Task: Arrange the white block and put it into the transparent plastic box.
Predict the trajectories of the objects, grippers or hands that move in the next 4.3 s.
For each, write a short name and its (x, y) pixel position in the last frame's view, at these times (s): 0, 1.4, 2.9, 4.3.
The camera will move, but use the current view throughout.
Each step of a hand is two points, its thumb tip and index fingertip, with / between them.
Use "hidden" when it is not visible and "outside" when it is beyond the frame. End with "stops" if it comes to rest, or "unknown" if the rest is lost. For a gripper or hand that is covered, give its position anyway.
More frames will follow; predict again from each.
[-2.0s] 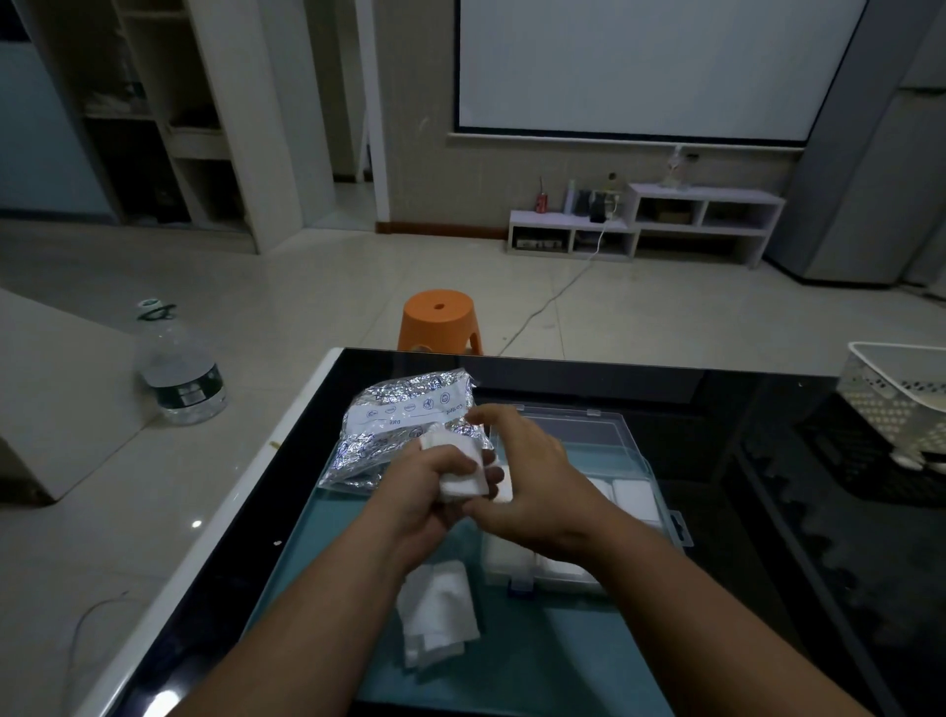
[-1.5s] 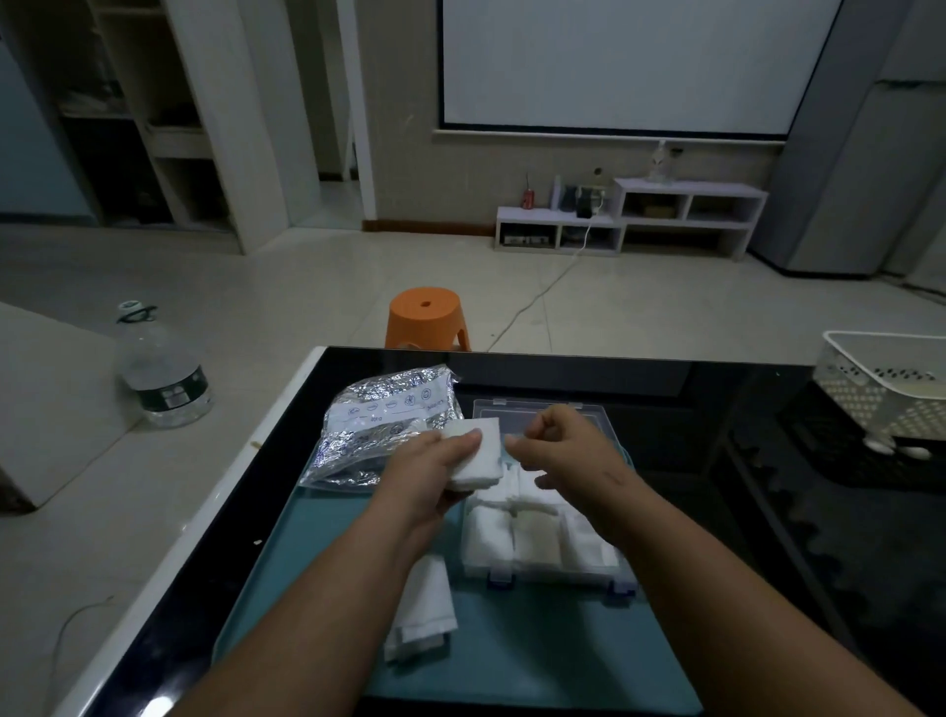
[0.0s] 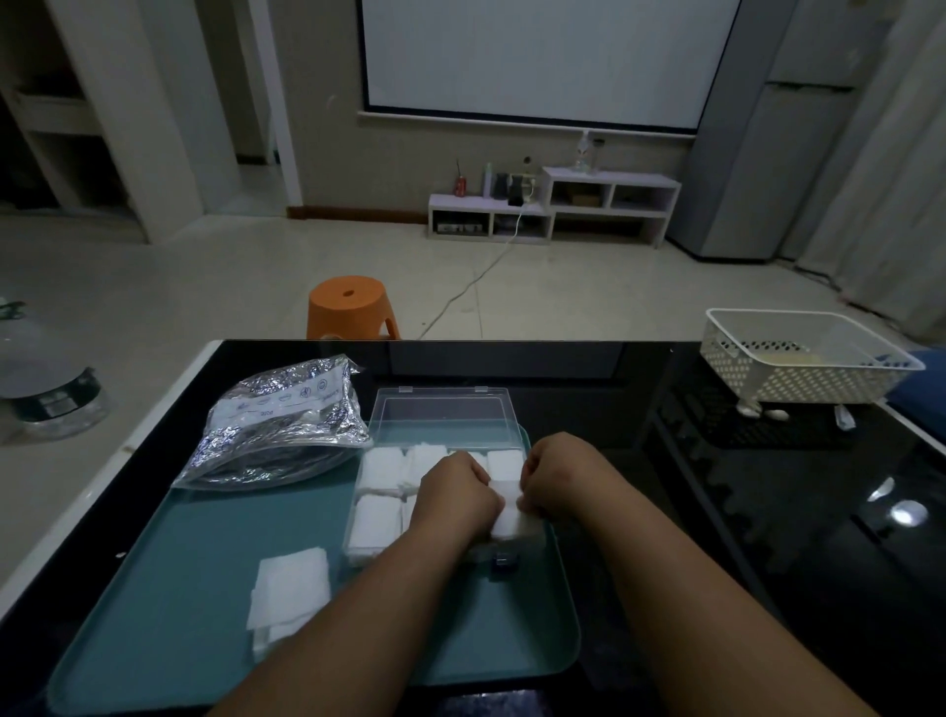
stack of white cotton pads: (510, 512) (511, 531) hidden hidden
stack of white cotton pads: (290, 587) (290, 587) (285, 518) (324, 452)
left hand: (493, 492)/(488, 480) (379, 467)/(389, 457) (321, 501)/(285, 475) (307, 455)/(315, 434)
right hand: (517, 501)/(525, 485) (451, 480)/(444, 478) (385, 491)/(377, 489) (364, 411)/(376, 406)

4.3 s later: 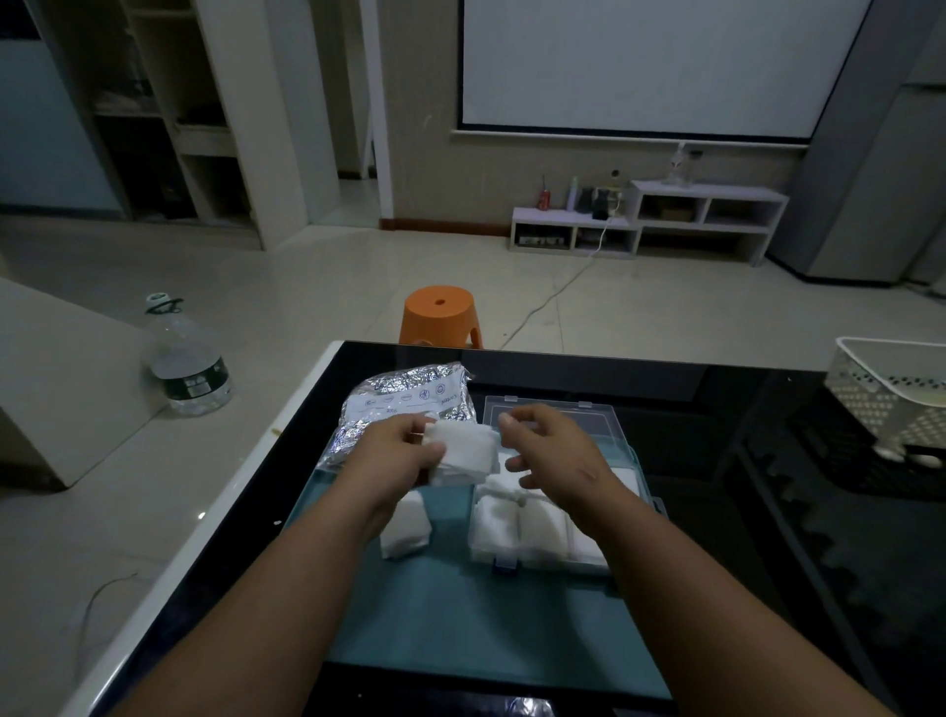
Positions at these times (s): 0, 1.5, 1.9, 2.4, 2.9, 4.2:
stack of white cotton pads: (461, 451) (470, 470) (471, 454) (473, 453) (473, 462) (480, 458)
left hand: (439, 452)/(447, 433) (435, 399)/(508, 436) (437, 402)/(500, 421) (441, 411)/(500, 426) (449, 408)/(511, 433) (505, 472)/(522, 451)
right hand: (500, 417)/(504, 413) (448, 517)/(463, 447) (448, 478)/(479, 422) (453, 482)/(476, 440) (449, 511)/(469, 436) (465, 498)/(467, 388)

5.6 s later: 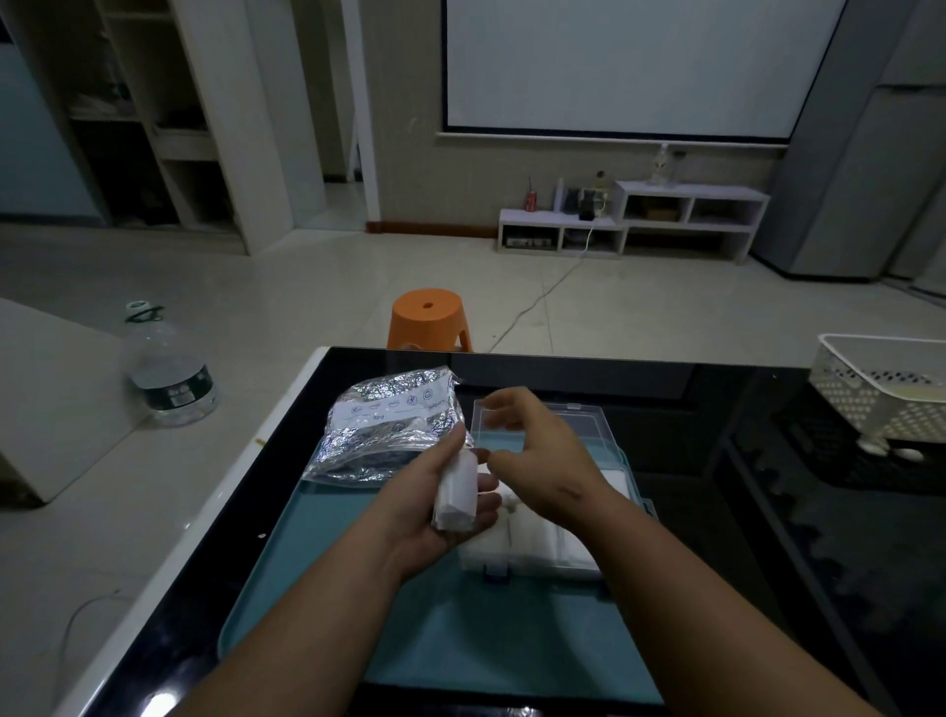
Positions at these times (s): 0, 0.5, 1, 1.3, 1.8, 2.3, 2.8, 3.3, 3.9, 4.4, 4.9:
stack of white cotton pads: (457, 491) (457, 480) (463, 481) (471, 463) (473, 465) (495, 453) (492, 463) (486, 467) (471, 450) (441, 460) (463, 496)
left hand: (475, 428)/(495, 461) (425, 414)/(496, 438) (423, 415)/(496, 445) (455, 426)/(496, 439) (460, 443)/(481, 443) (450, 429)/(451, 435) (479, 456)/(476, 453) (479, 471)/(455, 444) (465, 456)/(446, 432) (466, 448)/(479, 443) (480, 465)/(495, 456)
right hand: (477, 450)/(476, 402) (446, 538)/(453, 438) (447, 513)/(461, 447) (459, 489)/(476, 432) (449, 510)/(473, 453) (503, 453)/(522, 426) (500, 438)/(503, 435) (508, 460)/(509, 425) (486, 462)/(484, 456) (476, 466)/(503, 463) (448, 520)/(444, 393)

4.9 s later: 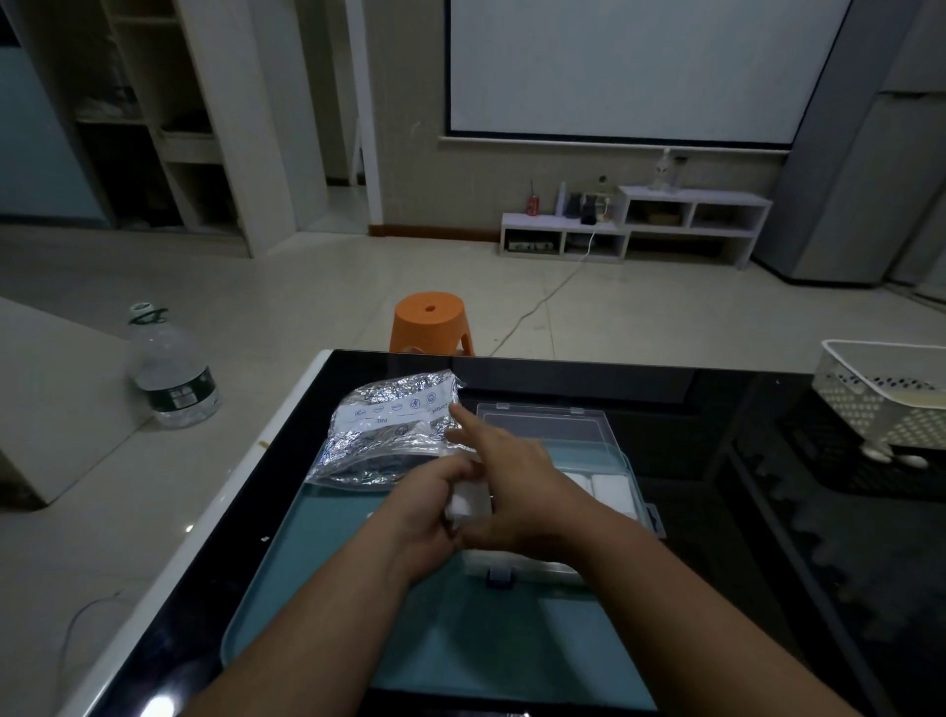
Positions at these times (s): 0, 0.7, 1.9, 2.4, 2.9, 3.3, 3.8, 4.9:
stack of white cotton pads: (467, 500) (470, 469) (490, 534) stops
stack of white cotton pads: (376, 523) (376, 523) (376, 523) (376, 523) (402, 538) (412, 554) (418, 537) (436, 456)
left hand: (484, 469)/(499, 461) (475, 468)/(480, 461) (486, 533)/(488, 506) (488, 533)/(495, 518) (399, 538)/(379, 514) (407, 550)/(395, 529) (423, 532)/(417, 504) (456, 454)/(465, 430)
right hand: (452, 524)/(449, 397) (496, 470)/(493, 422) (502, 543)/(504, 528) (509, 524)/(504, 518) (511, 492)/(499, 502) (501, 488)/(495, 496) (502, 486)/(493, 495) (465, 476)/(498, 468)

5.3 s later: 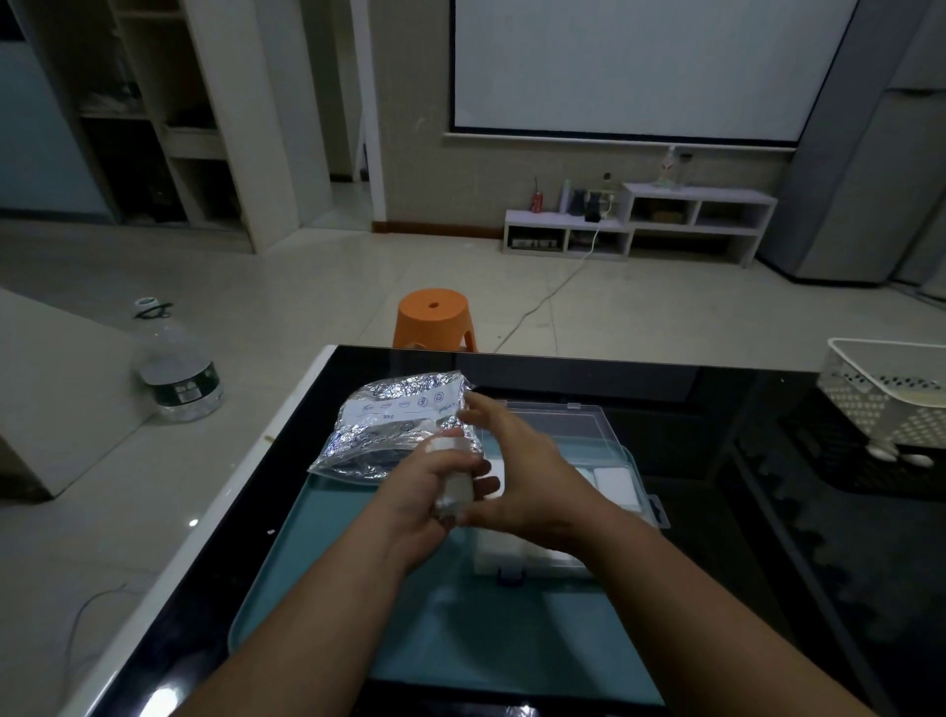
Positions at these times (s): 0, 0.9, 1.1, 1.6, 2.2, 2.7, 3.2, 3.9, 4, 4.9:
stack of white cotton pads: (451, 476) (468, 481) (464, 474) (499, 468) (604, 514) (612, 534) (604, 537) (606, 535) (607, 535) (536, 537)
left hand: (487, 464)/(479, 428) (484, 475)/(501, 441) (470, 458)/(494, 452) (506, 454)/(509, 444) (579, 503)/(562, 490) (589, 536)/(583, 505) (579, 536)/(572, 509) (573, 540)/(566, 522) (574, 541)/(562, 537) (517, 464)/(516, 443)
right hand: (447, 513)/(460, 389) (453, 526)/(453, 404) (499, 452)/(498, 426) (522, 479)/(532, 468) (599, 505)/(605, 505) (599, 533)/(598, 526) (596, 541)/(583, 525) (597, 550)/(589, 522) (601, 539)/(592, 517) (620, 484)/(613, 495)

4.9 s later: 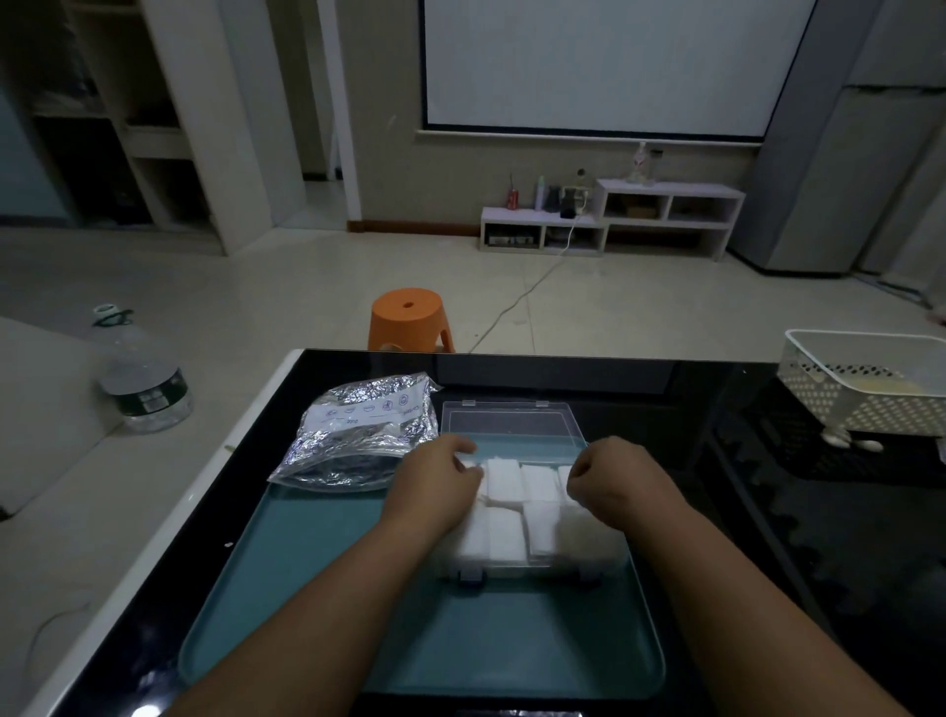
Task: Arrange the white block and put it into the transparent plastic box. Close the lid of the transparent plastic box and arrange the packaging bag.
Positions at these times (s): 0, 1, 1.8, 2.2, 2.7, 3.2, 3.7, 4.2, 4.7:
transparent plastic box with hinged lid: (522, 506) (498, 508) (467, 516) (465, 519) (471, 518) (461, 521) (465, 498) stops
silver foil packaging bag: (359, 432) (303, 409) (293, 419) stops
left hand: (478, 465)/(478, 444) (372, 476)/(339, 436) (383, 478)/(385, 452) (382, 485)/(374, 443) (369, 474)/(385, 459) (375, 548)/(408, 488) (387, 527)/(399, 482) (426, 535)/(405, 475) (426, 543)/(409, 467)
right hand: (580, 482)/(574, 493) (565, 486)/(556, 456) (544, 473)/(541, 469) (544, 467)/(544, 460) (557, 462)/(546, 465) (532, 526)/(539, 463) (535, 522)/(539, 465) (510, 524)/(543, 471) (504, 542)/(529, 481)

